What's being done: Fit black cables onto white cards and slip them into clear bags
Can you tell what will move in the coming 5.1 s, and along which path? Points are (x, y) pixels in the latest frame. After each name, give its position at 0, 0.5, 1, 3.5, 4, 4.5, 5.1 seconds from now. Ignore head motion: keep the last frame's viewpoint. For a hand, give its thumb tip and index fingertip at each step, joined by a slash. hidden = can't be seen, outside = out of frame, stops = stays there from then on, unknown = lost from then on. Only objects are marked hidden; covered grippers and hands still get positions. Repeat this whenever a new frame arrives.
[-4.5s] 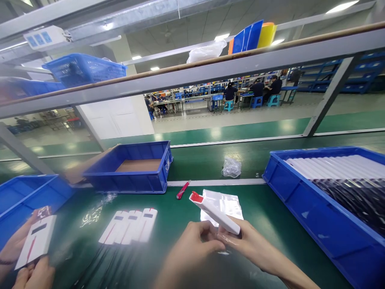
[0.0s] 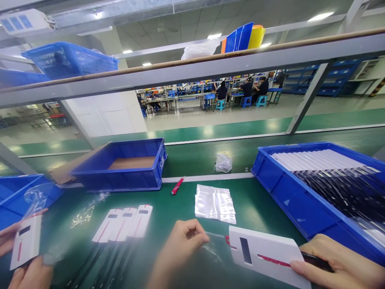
white card with red stripe and black cable: hidden (246, 203) (225, 208) hidden (275, 263) (274, 259) (272, 254)
clear plastic bag: (215, 250) (225, 254) (227, 249) (229, 255) (231, 254) (230, 251) (239, 249)
left hand: (207, 237)/(204, 244) (215, 237)/(211, 246) (215, 237)/(213, 247) (221, 241)/(221, 252) (224, 244)/(223, 256) (227, 243)/(229, 241) (249, 273)/(244, 226)

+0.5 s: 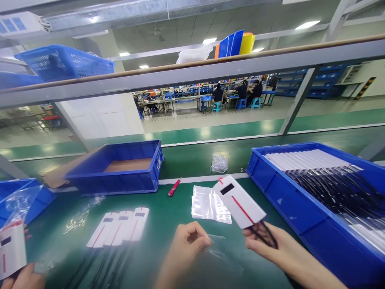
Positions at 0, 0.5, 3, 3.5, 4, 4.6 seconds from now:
white card with red stripe and black cable: (239, 202) (220, 208) hidden (268, 260) (266, 257) (264, 251)
clear plastic bag: (220, 254) (222, 249) (224, 254) (226, 253) (224, 250) (233, 248)
left hand: (210, 237)/(207, 247) (210, 238)/(208, 247) (216, 240)/(216, 252) (219, 243)/(218, 255) (222, 243)/(223, 240) (242, 271)/(237, 224)
right hand: (244, 238)/(244, 235) (233, 252)/(227, 245) unknown

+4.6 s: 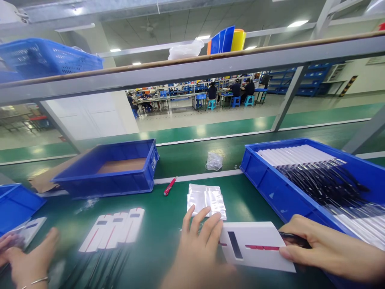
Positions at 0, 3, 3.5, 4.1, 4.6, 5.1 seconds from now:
white card with red stripe and black cable: (132, 225) (162, 220) (205, 208) (272, 190) (256, 174) (221, 175)
left hand: (236, 266)/(230, 221) (160, 225)/(158, 216) (211, 197)/(216, 199) (213, 189)/(213, 192) (209, 186)/(212, 186) (201, 186)/(205, 188)

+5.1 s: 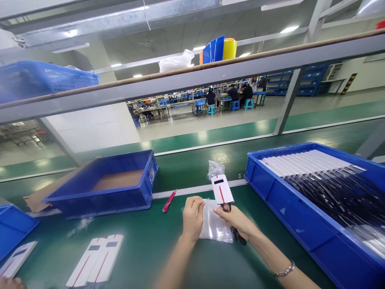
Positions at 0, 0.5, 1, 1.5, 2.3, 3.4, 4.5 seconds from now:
white card with red stripe and black cable: (222, 190) (216, 188) (235, 182) (215, 196) (210, 207) (215, 206) (222, 212)
clear plastic bag: (215, 222) (214, 223) (204, 223) (199, 232) (207, 250) (216, 248) (221, 253)
left hand: (201, 202)/(205, 204) (207, 208)/(210, 212) (183, 206)/(184, 214) (191, 219)/(192, 231) (204, 234)/(203, 244) (212, 247)/(202, 252) (213, 245)/(209, 249)
right hand: (213, 209)/(212, 209) (210, 207)/(210, 209) (223, 200)/(226, 207) (205, 226)/(212, 233) (204, 242)/(209, 241) (209, 230)/(211, 235) (221, 249)/(225, 251)

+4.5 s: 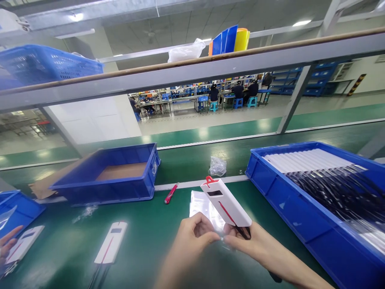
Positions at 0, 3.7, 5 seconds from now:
white card with red stripe and black cable: (226, 203) hidden (272, 270)
clear plastic bag: (224, 240) (224, 258) (227, 251)
left hand: (217, 232)/(212, 236) (219, 254)/(213, 257) (219, 248)/(226, 228)

